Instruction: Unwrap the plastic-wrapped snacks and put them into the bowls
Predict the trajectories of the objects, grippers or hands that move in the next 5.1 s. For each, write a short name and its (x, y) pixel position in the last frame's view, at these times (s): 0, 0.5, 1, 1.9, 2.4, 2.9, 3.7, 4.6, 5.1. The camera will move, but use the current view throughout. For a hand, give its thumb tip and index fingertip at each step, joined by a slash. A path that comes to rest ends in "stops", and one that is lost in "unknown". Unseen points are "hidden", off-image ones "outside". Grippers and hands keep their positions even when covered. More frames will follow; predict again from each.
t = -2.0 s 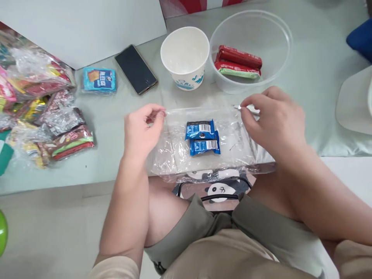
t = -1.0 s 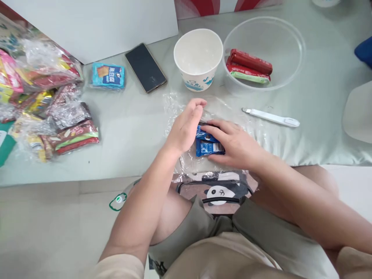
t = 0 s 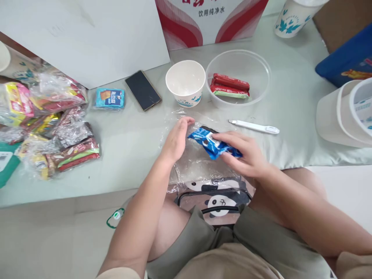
dark blue snack packets: (213, 143) (246, 87) (234, 93) stops
clear plastic wrap sheet: (201, 151) (207, 150) (206, 151) (198, 147) (204, 138) (205, 128) (213, 143) (208, 138) (209, 135)
left hand: (185, 118)/(195, 123) (187, 119)/(197, 125) (189, 120)/(198, 127) (172, 118)/(167, 117) (167, 112)/(161, 114) (174, 123)/(169, 120) (165, 125)/(164, 128) (170, 125)/(168, 122) (176, 143)/(170, 116)
right hand: (220, 154)/(209, 141) (247, 73)/(245, 80) (215, 84)/(235, 83) (230, 143)/(232, 130) (238, 142)/(244, 131) (246, 133)/(249, 130) (257, 132)/(258, 138) (254, 128)/(261, 118) unknown

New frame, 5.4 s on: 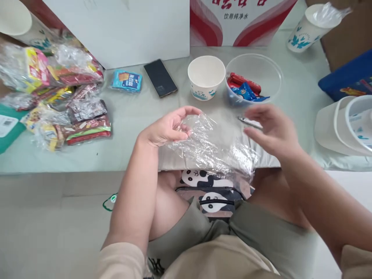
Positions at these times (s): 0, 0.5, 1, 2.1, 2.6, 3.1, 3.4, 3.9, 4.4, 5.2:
clear plastic wrap sheet: (214, 146) (223, 124) (227, 127) (218, 127) (225, 128) (229, 131) (225, 130) (231, 126) (228, 134) (193, 61)
left hand: (191, 141)/(200, 116) (206, 115)/(205, 108) (210, 123)/(213, 121) (213, 124)/(203, 104) (218, 129)/(211, 125) (206, 118)/(207, 124) (210, 135)/(209, 125) (228, 128)/(224, 124) (220, 122)/(219, 130) (200, 114)/(199, 112)
right hand: (242, 132)/(246, 118) (225, 130)/(230, 131) (238, 127)/(231, 123) (228, 130)/(235, 113) (226, 131)/(230, 132) (242, 125)/(235, 131) (240, 124)/(236, 129) (226, 131)/(224, 130) (234, 129)/(229, 133) unknown

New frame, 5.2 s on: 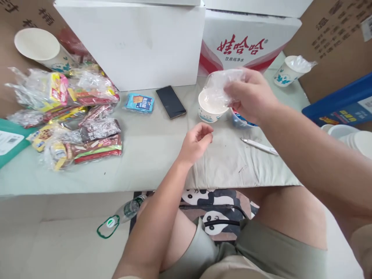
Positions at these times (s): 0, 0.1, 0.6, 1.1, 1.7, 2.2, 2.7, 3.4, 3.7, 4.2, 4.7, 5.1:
clear plastic wrap sheet: (213, 96) (209, 87) (208, 101) (209, 104) (209, 105) hidden hidden (213, 101) stops
light blue cracker packets: (139, 103) (139, 103) (139, 103) (139, 103) (139, 103) (139, 103) (136, 106) (218, 144) (218, 136) (223, 142) (222, 143) (218, 139)
clear plastic wrap sheet: (138, 104) (138, 104) (138, 104) (138, 104) (138, 104) (138, 104) (135, 107) (220, 144) (220, 135) (225, 142) (224, 143) (219, 139)
white utility knife: (260, 146) (260, 146) (260, 146) (260, 146) (260, 146) (260, 146) (260, 146) (260, 146) (259, 143) (243, 150) (247, 161) (269, 146)
left hand: (213, 136)/(211, 133) (211, 135)/(210, 133) (210, 130)/(210, 127) (213, 129)/(213, 127) (208, 130)/(208, 130) (188, 122)/(181, 134) (136, 113)/(141, 143) (225, 152)/(220, 144) (226, 139)/(217, 133) (229, 147)/(226, 138) (226, 145)/(223, 140) (220, 150)/(219, 136)

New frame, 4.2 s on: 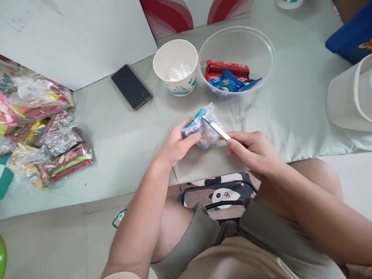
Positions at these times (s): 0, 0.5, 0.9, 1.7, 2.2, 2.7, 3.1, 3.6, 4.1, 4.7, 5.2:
light blue cracker packets: (201, 128) (200, 129) (198, 123) (200, 130) (201, 131) (201, 133) (201, 134) (194, 130) (193, 132) (195, 138) (190, 137)
clear plastic wrap sheet: (204, 126) (204, 128) (200, 122) (200, 128) (199, 127) (183, 126) (184, 131) (193, 130) (199, 131) (201, 144) (197, 137)
white utility knife: (224, 135) (235, 146) (266, 119) (269, 121) stops
left hand: (204, 134)/(204, 122) (203, 133)/(202, 124) (201, 137)/(197, 120) (196, 126)/(196, 133) (200, 134)/(199, 138) (160, 116)/(153, 127) (152, 128)/(151, 132) (145, 116)/(142, 120) (161, 121)/(160, 122) (172, 133)/(168, 123) (166, 120)/(168, 124)
right hand: (225, 140)/(217, 146) (238, 150)/(232, 154) (266, 123)/(263, 117) (213, 138)/(208, 130) (209, 127)/(207, 127) (209, 131)/(205, 132) (217, 130)/(208, 133) (232, 123)/(231, 124) (240, 113)/(236, 117) (229, 154)/(225, 156) (209, 137)/(200, 134)

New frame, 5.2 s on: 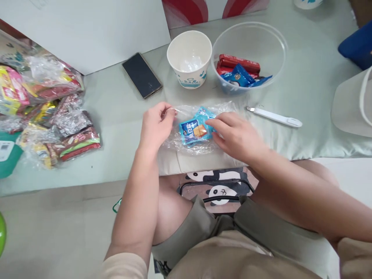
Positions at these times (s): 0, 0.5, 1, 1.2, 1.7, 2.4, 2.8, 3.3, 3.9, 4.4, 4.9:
light blue cracker packets: (196, 128) (200, 131) (201, 131) (205, 128) (223, 119) (254, 45) stops
clear plastic wrap sheet: (202, 129) (200, 133) (201, 134) (197, 130) (198, 127) (217, 129) (209, 131) (210, 128) (220, 118) (220, 112) (211, 110)
left hand: (174, 110)/(176, 115) (184, 104)/(184, 116) (176, 98)/(180, 112) (171, 96)/(174, 111) (170, 99)/(170, 112) (175, 103)/(178, 112) (193, 107)/(192, 118) (175, 111)/(170, 106) (186, 113)/(181, 112) (182, 113)/(179, 112) (183, 113)/(178, 111)
right hand: (215, 130)/(206, 127) (203, 138)/(208, 110) (204, 136)/(208, 114) (211, 133)/(209, 115) (229, 122)/(231, 111) (267, 60)/(277, 34) (233, 124)/(227, 105) (249, 101)/(244, 105) (266, 92)/(265, 99) (290, 82)/(284, 95) (264, 98)/(263, 107)

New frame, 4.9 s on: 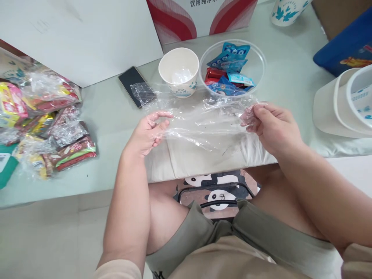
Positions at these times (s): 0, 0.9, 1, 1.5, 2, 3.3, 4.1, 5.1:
clear plastic wrap sheet: (201, 118) (199, 118) (198, 118) (199, 122) (202, 127) (196, 130) (198, 148) (203, 139)
left hand: (175, 121)/(170, 120) (163, 114)/(161, 119) (166, 118)/(165, 120) (157, 121)/(155, 122) (157, 124)/(159, 124) (161, 133)/(158, 108) (170, 145)/(177, 112) (185, 124)/(185, 129)
right hand: (248, 106)/(248, 114) (240, 114)/(237, 115) (236, 116)/(232, 114) (239, 121)/(241, 118) (240, 127)/(246, 128) (232, 130)/(233, 114) (205, 135)/(204, 122) (211, 125)/(212, 124)

